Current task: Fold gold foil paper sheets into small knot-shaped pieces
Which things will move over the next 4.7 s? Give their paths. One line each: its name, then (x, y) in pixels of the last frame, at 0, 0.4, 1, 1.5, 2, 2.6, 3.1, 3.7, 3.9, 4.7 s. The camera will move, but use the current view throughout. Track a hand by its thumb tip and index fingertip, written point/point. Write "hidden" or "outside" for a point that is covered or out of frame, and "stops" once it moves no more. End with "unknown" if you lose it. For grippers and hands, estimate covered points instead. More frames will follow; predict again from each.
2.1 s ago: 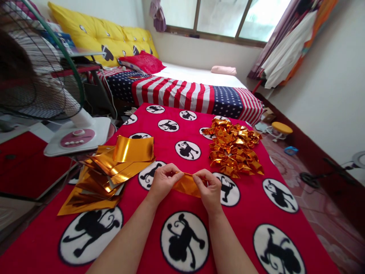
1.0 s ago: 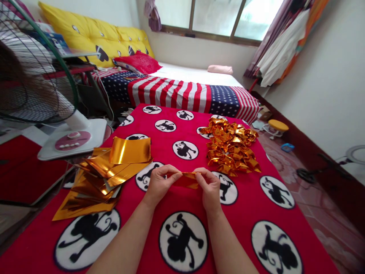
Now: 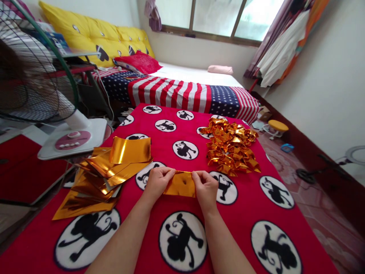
gold foil paper sheet: (181, 184) (180, 186) (179, 186) (180, 185) (179, 187) (174, 183) (180, 186) (175, 188) (185, 169) (180, 174)
left hand: (177, 170)/(177, 177) (174, 173)/(171, 176) (173, 174)/(173, 176) (173, 173)/(173, 175) (174, 173)/(174, 175) (199, 191)/(195, 173) (180, 179)/(173, 164) (162, 162)/(168, 159) (165, 163)/(169, 158) (172, 170)/(176, 163)
right hand: (194, 172)/(192, 177) (191, 176)/(189, 181) (192, 176)/(190, 179) (159, 191)/(173, 173) (180, 202)/(190, 180) (186, 199)/(189, 178) (181, 200)/(190, 180) (187, 182)/(188, 174) (197, 178)/(198, 177) (199, 178)/(194, 169)

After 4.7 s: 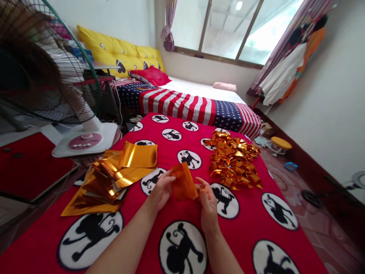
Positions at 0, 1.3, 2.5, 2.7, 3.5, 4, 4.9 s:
gold foil paper sheet: (184, 182) (185, 185) (185, 181) (184, 180) (193, 181) (185, 204) (185, 194)
left hand: (177, 178)/(181, 171) (181, 181)/(186, 174) (180, 177)/(181, 174) (181, 176)/(180, 173) (182, 176)/(179, 166) (185, 190)/(185, 169) (183, 179)/(179, 169)
right hand: (203, 188)/(198, 179) (190, 195)/(184, 194) (198, 187)/(201, 180) (199, 186)/(202, 180) (200, 187)/(202, 183) (199, 188)/(197, 183) (208, 185)/(205, 175)

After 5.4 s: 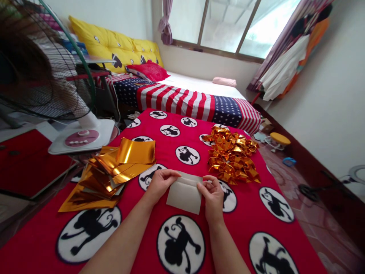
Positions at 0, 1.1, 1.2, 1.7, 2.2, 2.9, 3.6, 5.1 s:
gold foil paper sheet: (185, 193) (184, 190) (184, 190) (185, 190) (186, 189) (185, 187) (189, 182) (186, 187)
left hand: (179, 176)/(180, 176) (182, 180)/(183, 173) (182, 179)/(183, 173) (182, 178)/(182, 173) (183, 178)/(180, 164) (183, 177)/(184, 173) (182, 173)/(181, 173) (176, 175)/(174, 170)
right hand: (198, 182)/(204, 180) (193, 184)/(198, 178) (194, 184)/(198, 178) (194, 185)/(198, 178) (198, 183)/(198, 182) (197, 184)/(195, 181) (199, 184)/(201, 175) (199, 181)/(203, 182)

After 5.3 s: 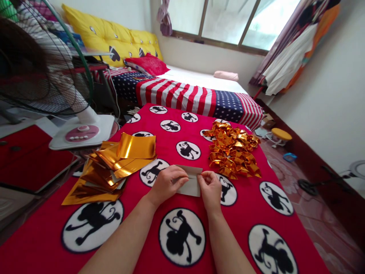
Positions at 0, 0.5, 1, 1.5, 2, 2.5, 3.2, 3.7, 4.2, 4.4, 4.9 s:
left hand: (186, 178)/(188, 178) (184, 180)/(190, 177) (181, 177)/(189, 178) (176, 195)/(186, 186) (178, 195)/(185, 189) (179, 182)/(183, 182) (178, 178)/(178, 176) (176, 175)/(175, 171) (175, 175)/(175, 172) (175, 174)/(175, 171) (176, 176)/(174, 168)
right hand: (198, 174)/(201, 176) (202, 187)/(194, 179) (190, 201)/(187, 186) (191, 199)/(187, 188) (192, 198)/(184, 187) (196, 184)/(192, 187) (199, 182)/(198, 185) (200, 183)/(198, 185) (201, 181)/(201, 186) (201, 182)/(201, 185) (201, 182)/(201, 181)

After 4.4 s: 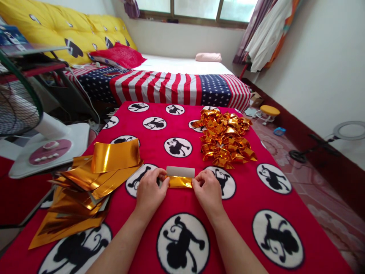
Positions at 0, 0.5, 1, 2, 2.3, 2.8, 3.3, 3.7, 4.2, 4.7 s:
left hand: (166, 178)/(166, 175) (168, 179)/(165, 171) (171, 179)/(167, 181) (177, 183)/(176, 175) (177, 183)/(178, 176) (177, 183)/(178, 176) (174, 181)/(176, 177) (173, 180)/(175, 179) (168, 181)/(165, 190) (167, 181)/(169, 174)
right hand: (196, 180)/(196, 184) (196, 180)/(196, 179) (192, 178)/(194, 170) (194, 178)/(192, 176) (193, 178)/(192, 177) (194, 178)/(193, 180) (193, 178)/(193, 182) (195, 178)/(195, 185) (190, 178)/(189, 182) (191, 178)/(188, 180)

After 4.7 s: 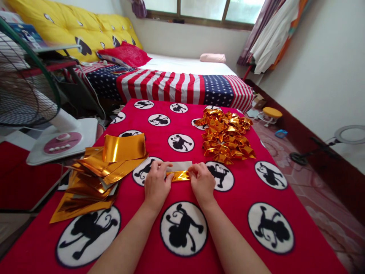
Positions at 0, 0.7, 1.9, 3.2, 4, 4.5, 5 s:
left hand: (171, 173)/(172, 166) (175, 177)/(176, 173) (170, 176)/(173, 178) (198, 193)/(190, 169) (174, 180)/(176, 169) (171, 173)/(175, 169) (173, 181)/(183, 172)
right hand: (192, 171)/(189, 172) (181, 175)/(187, 172) (155, 198)/(167, 170) (186, 193)/(188, 172) (191, 172)/(194, 160) (193, 171)/(194, 171) (196, 171)/(194, 171)

